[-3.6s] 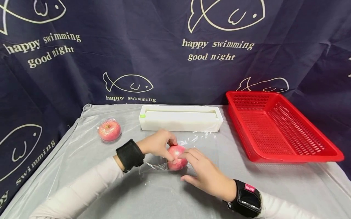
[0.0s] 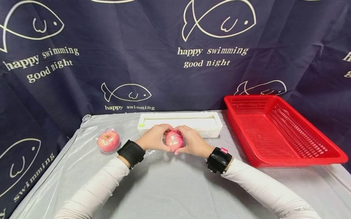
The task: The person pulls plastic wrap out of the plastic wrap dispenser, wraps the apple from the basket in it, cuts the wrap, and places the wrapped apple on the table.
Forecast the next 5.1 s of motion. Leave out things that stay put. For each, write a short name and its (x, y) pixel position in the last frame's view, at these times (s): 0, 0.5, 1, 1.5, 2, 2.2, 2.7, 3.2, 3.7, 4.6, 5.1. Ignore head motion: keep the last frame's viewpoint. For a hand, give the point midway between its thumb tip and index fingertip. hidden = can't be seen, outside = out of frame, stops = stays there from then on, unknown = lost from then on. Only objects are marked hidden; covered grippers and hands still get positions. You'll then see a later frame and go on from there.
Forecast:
green slide cutter of the dispenser: (141, 125) (141, 125) (141, 125) (141, 125) (141, 125) (141, 125) (141, 125) (139, 126) (139, 127) (141, 126) (153, 126)
left hand: (177, 142) (177, 142) (177, 143) (176, 143) (164, 130) (153, 122) (147, 124) stops
right hand: (177, 143) (177, 144) (176, 145) (176, 145) (175, 141) (171, 136) (155, 123) (144, 124) (144, 123) (148, 123) (158, 124)

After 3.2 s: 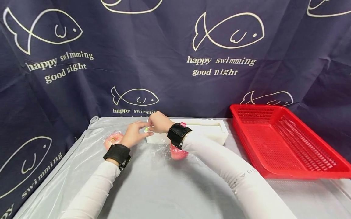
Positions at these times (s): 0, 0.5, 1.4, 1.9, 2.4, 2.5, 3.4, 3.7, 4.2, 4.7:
green slide cutter of the dispenser: (147, 130) (146, 130) (149, 130) (161, 130) (166, 130) (170, 130) (189, 130) (199, 130) (207, 130) (217, 131)
right hand: (151, 128) (151, 127) (156, 127) (165, 128) (172, 129) (175, 129) (194, 131) (204, 131) (213, 132) (223, 131)

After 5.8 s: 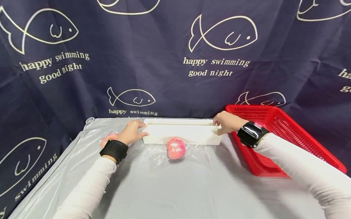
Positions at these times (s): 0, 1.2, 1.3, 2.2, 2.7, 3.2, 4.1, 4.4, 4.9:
red apple: (176, 149) (175, 149) (175, 149) (177, 148) (177, 149) (178, 152) (179, 156) stops
left hand: (150, 130) (151, 130) (150, 131) (169, 136) (180, 152) (181, 156) (182, 156) (181, 155) (179, 153)
right hand: (218, 132) (177, 150) (177, 150) (179, 149) (179, 148) (181, 151) (181, 150) (183, 148) (184, 156)

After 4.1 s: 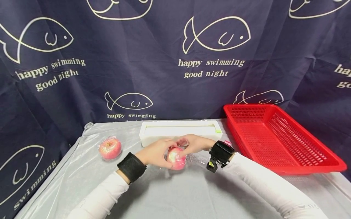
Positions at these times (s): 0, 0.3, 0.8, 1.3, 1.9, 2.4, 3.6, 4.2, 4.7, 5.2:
red apple: (177, 158) (177, 157) (176, 157) (175, 157) (175, 155) (173, 147) (174, 148) (172, 146) (171, 145) (174, 148)
clear plastic wrap sheet: (179, 159) (178, 158) (174, 158) (175, 157) (179, 155) (183, 145) stops
left hand: (179, 158) (178, 157) (177, 155) (179, 156) (180, 156) (178, 149) (178, 149) (175, 147) (174, 147) (177, 150)
right hand: (179, 152) (180, 150) (182, 158) (182, 156) (188, 148) (204, 136) (204, 142) (209, 140) (216, 134) (210, 137)

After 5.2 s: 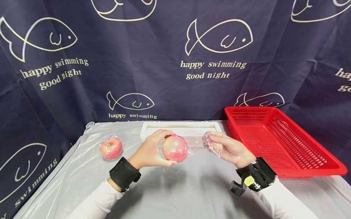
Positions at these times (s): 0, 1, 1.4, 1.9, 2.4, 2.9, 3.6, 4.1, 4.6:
red apple: (175, 148) (174, 152) (175, 152) (174, 153) (175, 154) (176, 153) (180, 157) (185, 152) (191, 142)
clear plastic wrap sheet: (186, 145) (176, 153) (176, 153) (175, 156) (175, 156) (176, 155) (179, 157) (179, 153) (181, 143)
left hand: (178, 150) (179, 154) (179, 154) (181, 155) (182, 158) (180, 155) (185, 157) (177, 145) (167, 137)
right hand: (211, 138) (182, 152) (179, 151) (179, 157) (176, 159) (187, 142) (182, 155) (187, 149) (196, 138)

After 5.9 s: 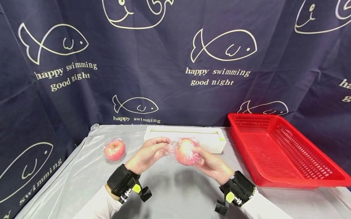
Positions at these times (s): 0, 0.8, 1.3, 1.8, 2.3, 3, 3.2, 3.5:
red apple: (187, 151) (186, 156) (188, 156) (189, 151) (191, 145) (188, 150) (185, 149) (177, 144)
clear plastic wrap sheet: (183, 150) (185, 157) (187, 157) (187, 151) (189, 146) (188, 151) (185, 150) (177, 145)
left hand: (174, 146) (180, 154) (182, 158) (183, 153) (182, 143) (191, 149) (188, 148) (180, 144)
right hand: (193, 146) (188, 153) (189, 155) (192, 151) (193, 146) (190, 151) (187, 152) (190, 150)

